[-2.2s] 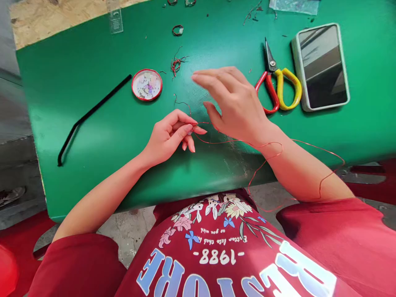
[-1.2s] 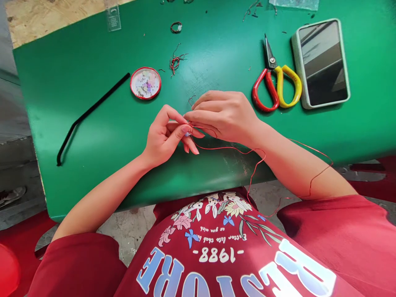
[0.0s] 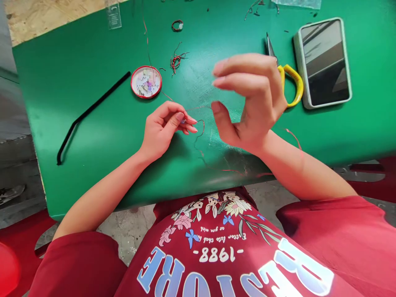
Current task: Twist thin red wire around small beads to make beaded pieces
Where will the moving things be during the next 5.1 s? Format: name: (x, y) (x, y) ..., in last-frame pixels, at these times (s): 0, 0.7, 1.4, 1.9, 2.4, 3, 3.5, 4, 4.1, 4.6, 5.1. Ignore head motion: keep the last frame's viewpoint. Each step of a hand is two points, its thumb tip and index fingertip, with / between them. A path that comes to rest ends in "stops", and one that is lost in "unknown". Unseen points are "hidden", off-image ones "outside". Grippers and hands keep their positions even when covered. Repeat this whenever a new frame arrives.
thin red wire with beaded loop: (184, 120) (187, 130) (188, 130) (188, 127) (186, 119) (178, 116) (188, 126) (189, 129) (188, 129) (190, 132) (196, 145)
left hand: (187, 112)/(185, 116) (191, 121)/(191, 125) (188, 122)/(193, 125) (190, 117)/(195, 115) (188, 116)/(188, 115) (179, 108)/(181, 110) (192, 116)/(196, 119) (190, 123)/(208, 119) (187, 121)/(204, 121) (190, 123)/(196, 130) (198, 142)/(207, 149)
right hand: (217, 107)/(208, 90) (194, 126)/(174, 110) (197, 99)/(203, 107) (196, 125)/(178, 115) (189, 119)/(185, 113) (199, 86)/(216, 87) (195, 119)/(178, 112) (194, 120)/(184, 113) (193, 117)/(185, 110) (199, 110)/(181, 104) (197, 99)/(198, 105)

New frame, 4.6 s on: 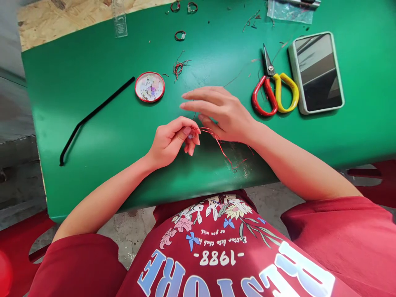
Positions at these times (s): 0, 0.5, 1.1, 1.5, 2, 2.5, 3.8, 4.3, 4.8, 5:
thin red wire with beaded loop: (192, 134) (198, 147) (191, 136) (190, 136) (191, 135) (192, 140) (195, 137) (195, 138) (191, 133) (192, 134)
small wire ring with pale bead: hidden hidden hidden hidden (266, 14) (268, 32) hidden hidden (344, 50) (342, 47)
left hand: (193, 126)/(198, 133) (200, 144)/(208, 151) (194, 127)/(201, 136) (190, 127)/(199, 134) (194, 125)/(194, 136) (190, 129)/(203, 132) (195, 131)/(209, 130) (196, 132)/(205, 136) (192, 124)/(199, 130) (191, 127)/(199, 129)
right hand: (200, 114)/(183, 108) (199, 104)/(199, 109) (196, 132)/(193, 132) (199, 105)/(202, 115) (201, 121)/(182, 116) (195, 111)/(203, 116) (194, 112)/(204, 122) (202, 103)/(203, 112) (195, 126)/(184, 120) (195, 128)/(198, 130)

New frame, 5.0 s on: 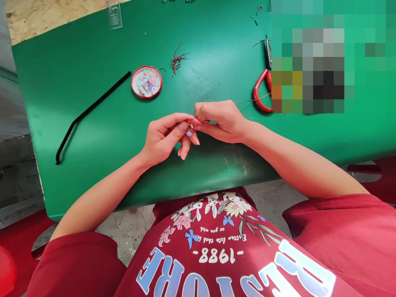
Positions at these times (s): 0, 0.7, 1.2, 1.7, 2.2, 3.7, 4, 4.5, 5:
small wire ring with pale bead: (350, 35) (346, 25) stops
left hand: (188, 123)/(197, 125) (190, 126)/(208, 117) (188, 124)/(195, 115) (194, 124)/(191, 129) (194, 126)/(190, 133) (185, 125)/(185, 137) (188, 127)/(190, 136) (191, 127)/(194, 137) (195, 128)/(196, 134)
right hand: (193, 124)/(197, 127) (192, 111)/(195, 120) (192, 117)/(189, 122) (192, 122)/(198, 127) (190, 131)/(203, 128) (191, 129)/(195, 135) (194, 132)/(194, 135) (196, 128)/(198, 134) (190, 133)/(201, 133)

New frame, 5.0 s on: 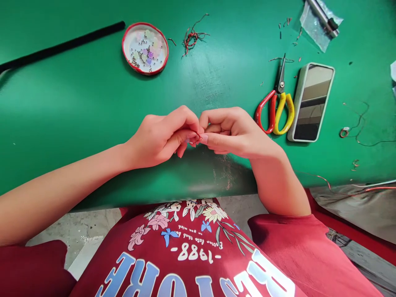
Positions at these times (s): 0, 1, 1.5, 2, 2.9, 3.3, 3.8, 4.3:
thin red wire with beaded loop: (194, 140) (190, 139) (187, 131) (186, 128) (185, 128) (185, 130) (187, 132) (190, 138)
left hand: (197, 133)/(196, 140) (200, 137)/(185, 140) (203, 122)/(182, 127) (200, 117)/(180, 123) (203, 116)/(179, 122) (201, 117)/(179, 124) (193, 125)/(180, 132) (190, 135)/(185, 140)
right hand: (192, 139)/(203, 140) (185, 134)/(205, 135) (193, 118)/(197, 130) (192, 118)/(190, 123) (195, 117)/(184, 118) (196, 119)/(189, 123) (193, 123)/(193, 133) (194, 132)/(196, 141)

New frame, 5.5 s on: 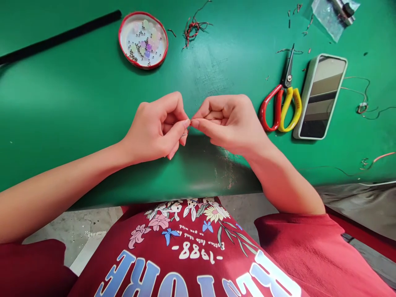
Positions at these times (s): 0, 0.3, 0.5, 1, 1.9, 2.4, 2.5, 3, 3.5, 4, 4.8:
thin red wire with beaded loop: (187, 130) (185, 127) (183, 126) (183, 122) (191, 133) (186, 134) (186, 134) (184, 125) (185, 121) (188, 125) (188, 112)
left hand: (197, 124)/(179, 127) (196, 117)/(179, 123) (188, 118)/(177, 122) (196, 112)/(177, 117) (212, 126)/(184, 125) (213, 127)/(177, 124) (210, 130)/(178, 126) (192, 120)/(177, 124) (207, 106)/(179, 118) (198, 120)/(179, 125) (188, 108)/(185, 115)
right hand: (187, 124)/(199, 127) (193, 119)/(190, 130) (184, 121)/(187, 134) (192, 113)/(186, 121) (192, 128)/(206, 132) (187, 128)/(203, 128) (188, 125)/(203, 129) (199, 119)/(191, 132) (192, 107)/(196, 124) (188, 115)/(202, 129) (192, 108)/(202, 120)

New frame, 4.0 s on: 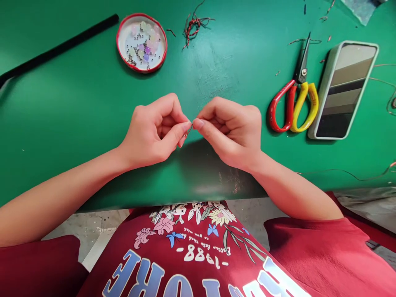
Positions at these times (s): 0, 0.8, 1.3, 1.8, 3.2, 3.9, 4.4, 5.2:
thin red wire with beaded loop: (189, 130) (188, 117) (88, 45) outside (201, 128) (172, 74) (152, 56) (125, 35)
left hand: (198, 124)/(179, 130) (188, 112)/(185, 119) unknown
right hand: (188, 120)/(203, 133) (191, 113)/(204, 124) (191, 124)/(179, 116) (200, 127)/(190, 130) (164, 172)/(164, 171) (167, 160)/(170, 159) (180, 168)/(177, 161) (256, 55)/outside

